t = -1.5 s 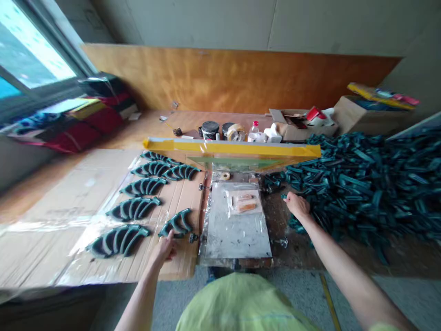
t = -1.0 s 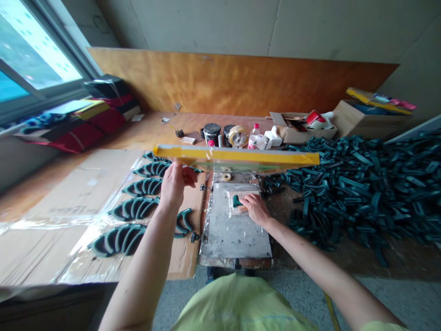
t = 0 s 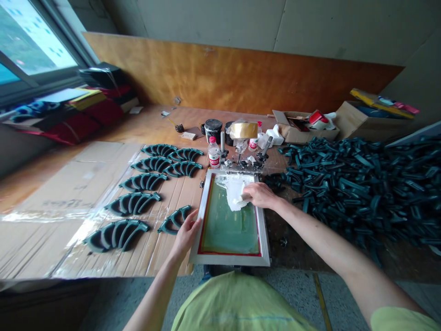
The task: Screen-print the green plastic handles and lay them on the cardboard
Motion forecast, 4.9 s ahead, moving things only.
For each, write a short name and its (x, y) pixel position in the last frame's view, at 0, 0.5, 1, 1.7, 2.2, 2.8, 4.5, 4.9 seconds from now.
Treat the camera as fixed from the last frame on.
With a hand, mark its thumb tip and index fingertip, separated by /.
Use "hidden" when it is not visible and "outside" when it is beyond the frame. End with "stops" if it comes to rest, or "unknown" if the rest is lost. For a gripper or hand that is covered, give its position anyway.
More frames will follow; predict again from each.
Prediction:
screen-printing frame with yellow-taped edge: (230, 218) (231, 218) (239, 160) (236, 155) (236, 155) (236, 202) (240, 179) (250, 157)
small wooden squeegee: (245, 196) (242, 178) hidden hidden hidden (242, 162) stops
green plastic handle: hidden hidden (241, 200) (178, 234) (169, 234) hidden hidden (163, 239)
green plastic handle: hidden hidden hidden hidden (275, 199) hidden (243, 200) (230, 201)
left hand: (201, 218)/(199, 212) (200, 216)/(196, 208) (183, 154)/(195, 162) (175, 235)/(182, 237) (175, 227)/(170, 244) (185, 185)/(195, 187) (180, 165)/(195, 170) (220, 204)/(226, 210)
right hand: (248, 198)/(245, 200) (242, 184)/(237, 172) (254, 199)/(254, 193) (282, 202)/(276, 200) (277, 205)/(275, 198) unknown

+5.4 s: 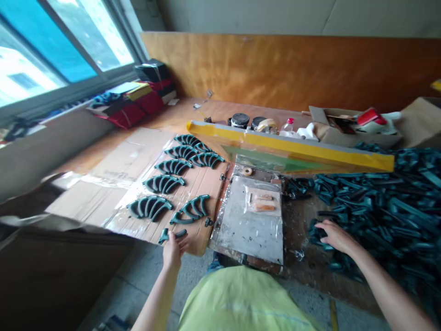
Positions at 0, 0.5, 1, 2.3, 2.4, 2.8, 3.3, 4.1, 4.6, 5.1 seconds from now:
screen-printing frame with yellow-taped edge: (276, 154) (276, 154) (276, 154) (276, 154) (276, 154) (276, 154) (250, 209) (246, 216) (246, 216) (264, 174)
small wooden squeegee: (265, 161) (265, 161) (265, 161) (265, 161) (265, 161) (265, 161) (265, 161) (260, 201) (258, 192) (263, 162)
green plastic handle: (318, 226) (297, 209) (267, 204) (263, 198) (262, 198) (255, 199) hidden hidden hidden (260, 200)
nested bunch of green plastic handles: (192, 209) (192, 209) (192, 212) (194, 169) (195, 169) (198, 173) stops
right hand: (322, 235)/(313, 227) (295, 214)/(297, 210) (268, 207)/(266, 205) (264, 201)/(262, 199) (264, 201)/(261, 198) (256, 204)/(253, 194) (289, 186)/(286, 181) (270, 203)/(263, 206) (261, 196)/(256, 191) (281, 185)/(282, 182)

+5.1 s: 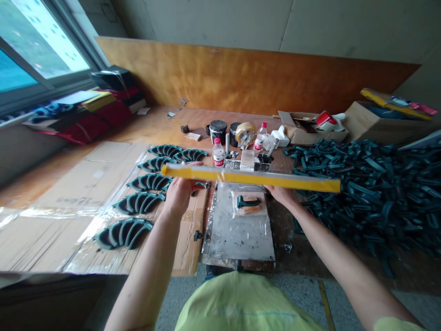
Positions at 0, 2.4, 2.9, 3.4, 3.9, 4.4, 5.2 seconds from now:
screen-printing frame with yellow-taped edge: (248, 177) (236, 219) (242, 195) (239, 211) (234, 221) (235, 221) hidden
small wooden squeegee: (247, 160) (247, 160) (247, 160) (247, 160) (244, 183) (245, 195) (246, 158)
left hand: (188, 163)/(200, 167) (201, 205)/(204, 204) (193, 173)/(203, 175) (197, 191)/(203, 195) (207, 216)/(205, 207) (207, 216)/(205, 209) unknown
right hand: (265, 185)/(265, 182) (279, 179)/(272, 177) unknown

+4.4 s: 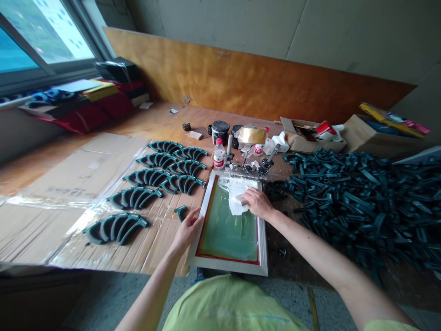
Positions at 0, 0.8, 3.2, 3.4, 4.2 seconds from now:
screen-printing frame with yellow-taped edge: (232, 223) hidden (246, 162) stops
small wooden squeegee: (243, 198) (246, 161) (246, 161) (246, 161) hidden
green plastic handle: hidden (244, 204) hidden hidden (227, 233)
white wiping cloth: hidden hidden (276, 167) (281, 175) (275, 210)
right hand: (249, 202)/(244, 204) (264, 192)/(263, 192) (279, 164)/(277, 167) (287, 171)/(284, 174) (276, 207)/(275, 201)

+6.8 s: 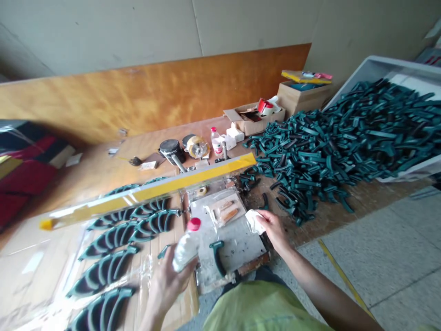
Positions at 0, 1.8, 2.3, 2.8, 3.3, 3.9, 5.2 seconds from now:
green plastic handle: (218, 257) (218, 257) (218, 257) (218, 257) (213, 250) (218, 241) (228, 231)
white wiping cloth: (255, 221) (248, 225) (259, 232) (254, 220) (246, 219) (238, 219) (236, 209)
clear plastic bottle with red cap and label: (186, 246) (162, 230) (168, 194) (173, 166) stops
left hand: (194, 255)/(184, 246) (160, 221)/(154, 217) unknown
right hand: (255, 215)/(252, 212) (249, 222)/(249, 216) (260, 229)/(260, 226) (255, 215)/(256, 219) (242, 215)/(247, 217) (235, 215)/(241, 217) (229, 206)/(235, 210)

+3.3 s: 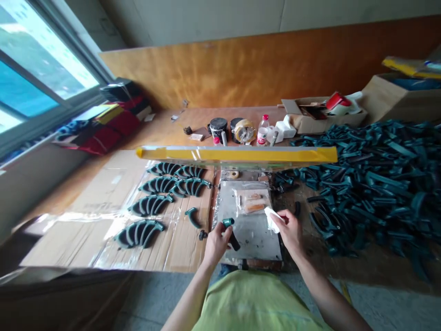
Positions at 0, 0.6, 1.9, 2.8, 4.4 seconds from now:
green plastic handle: (230, 231) (241, 227) (253, 223) (265, 223) hidden
white wiping cloth: (273, 219) (267, 215) (269, 205) (281, 198) hidden
left hand: (232, 226)/(229, 232) (250, 230)/(246, 224) (266, 233)/(259, 223) (281, 239)/(274, 227) unknown
right hand: (271, 214)/(274, 218) (266, 211)/(270, 215) (263, 200)/(267, 206) (277, 195)/(280, 201) (297, 204)/(291, 202)

